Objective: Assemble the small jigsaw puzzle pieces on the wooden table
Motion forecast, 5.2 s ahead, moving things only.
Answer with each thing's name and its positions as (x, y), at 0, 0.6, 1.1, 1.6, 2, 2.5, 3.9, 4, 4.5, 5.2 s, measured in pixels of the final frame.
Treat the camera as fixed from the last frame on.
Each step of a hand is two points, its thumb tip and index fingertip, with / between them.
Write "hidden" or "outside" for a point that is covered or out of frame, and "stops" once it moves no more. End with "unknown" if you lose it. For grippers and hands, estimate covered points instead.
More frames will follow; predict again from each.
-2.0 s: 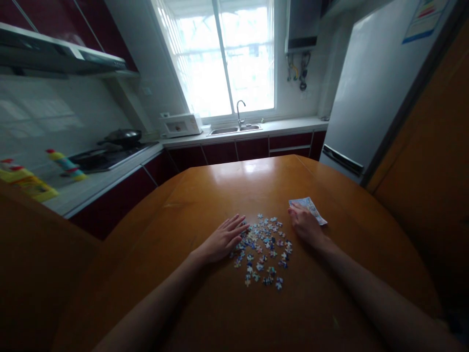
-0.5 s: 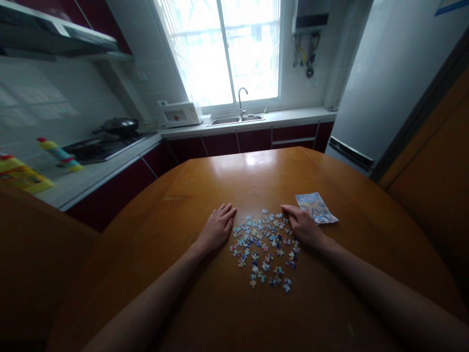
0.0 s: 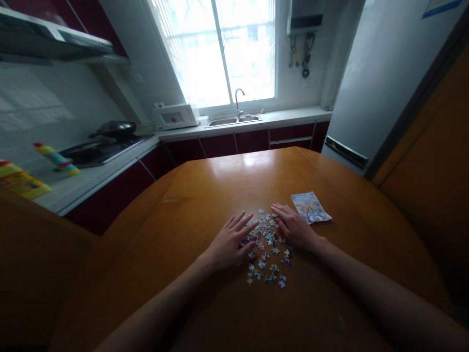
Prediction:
pile of small jigsaw pieces: (265, 247) (260, 265) (256, 263) (259, 265) (269, 273) (270, 275) (267, 274) (268, 274) (266, 272) (263, 270)
left hand: (253, 242)/(258, 222) (253, 290)/(259, 249) (253, 230)/(257, 210) (244, 275)/(250, 238) (273, 293)/(282, 251) (285, 309)/(292, 256) unknown
right hand: (276, 220)/(269, 208) (263, 287)/(258, 244) (257, 230)/(254, 211) (277, 273)/(270, 238) (285, 233)/(282, 216) (302, 235)/(302, 218) (280, 285)/(272, 245) (280, 284)/(270, 248) (278, 282)/(268, 250) (274, 264)/(268, 239)

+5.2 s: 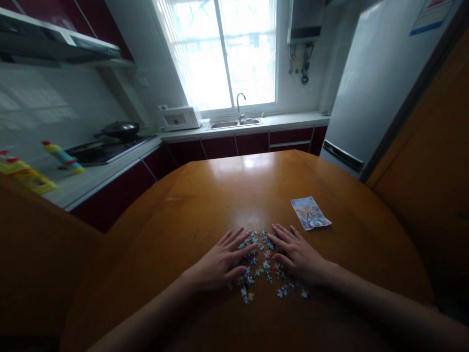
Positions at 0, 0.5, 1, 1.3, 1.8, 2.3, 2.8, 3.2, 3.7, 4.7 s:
small light blue jigsaw piece: hidden hidden hidden hidden hidden hidden (293, 238) (294, 238) (258, 213) (254, 204)
left hand: (246, 269)/(256, 244) (251, 224)/(256, 214) (254, 260)/(257, 258) (246, 230)/(253, 228) (239, 220)/(243, 212) (239, 219)/(243, 212) (240, 219)/(244, 213) (242, 220)/(246, 218) (248, 234)/(246, 230) (251, 205)/(255, 204)
right hand: (273, 257)/(267, 235) (267, 211)/(263, 203) (271, 204)/(265, 204) (275, 204)/(268, 202) (279, 205)/(272, 203) (294, 234)/(291, 238) (298, 235)/(297, 241) (296, 236)/(297, 242) (260, 211)/(257, 213) (259, 216)/(257, 220)

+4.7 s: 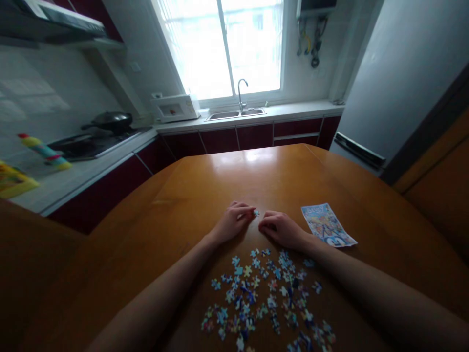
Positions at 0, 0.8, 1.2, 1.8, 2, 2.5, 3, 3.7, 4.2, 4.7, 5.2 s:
small light blue jigsaw piece: (256, 212) (260, 213) (261, 216) (262, 220) stops
left hand: (253, 213)/(257, 211) (255, 218)/(262, 218) (257, 220)/(264, 220) (258, 222)/(263, 219) (258, 224)/(265, 222) stops
right hand: (262, 229)/(259, 234) (255, 250)/(258, 253) (267, 212)/(265, 214) (266, 218)/(265, 220) stops

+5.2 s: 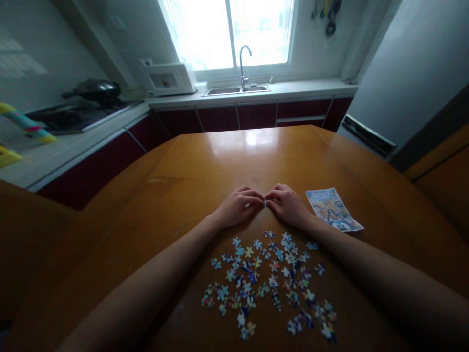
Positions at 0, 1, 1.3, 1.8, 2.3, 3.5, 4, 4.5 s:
right hand: (267, 200)/(265, 201) (267, 201)/(267, 202) (268, 201)/(266, 201) (267, 201)/(266, 202) (267, 200)/(266, 200) (271, 195)/(267, 194) (270, 197)/(266, 198) (284, 232)/(281, 236)

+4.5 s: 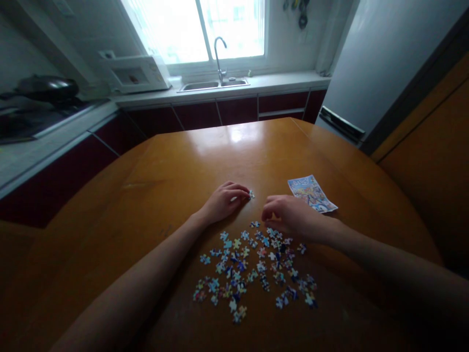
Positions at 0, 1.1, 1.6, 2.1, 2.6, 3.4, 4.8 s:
small pale jigsaw piece: hidden (262, 206) (256, 191) (257, 193) (254, 197) stops
right hand: (267, 221)/(265, 225) (265, 210)/(264, 212) (256, 193)/(256, 191) (259, 193)/(256, 192) (257, 198)/(252, 198) (253, 200)/(252, 206) (261, 193)/(255, 194)

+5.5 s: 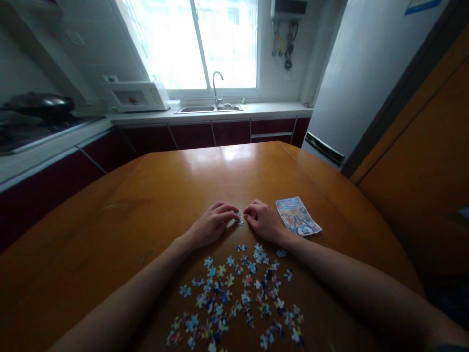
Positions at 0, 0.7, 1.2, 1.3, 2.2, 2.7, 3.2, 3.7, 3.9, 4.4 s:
right hand: (247, 215)/(244, 217) (244, 221)/(243, 221) (244, 221)/(244, 223) (244, 221)/(244, 222) (243, 221)/(243, 222) (245, 217)/(243, 219) (238, 276)/(241, 270) (241, 276)/(238, 271) (242, 268)/(241, 271) (247, 220)/(246, 222)

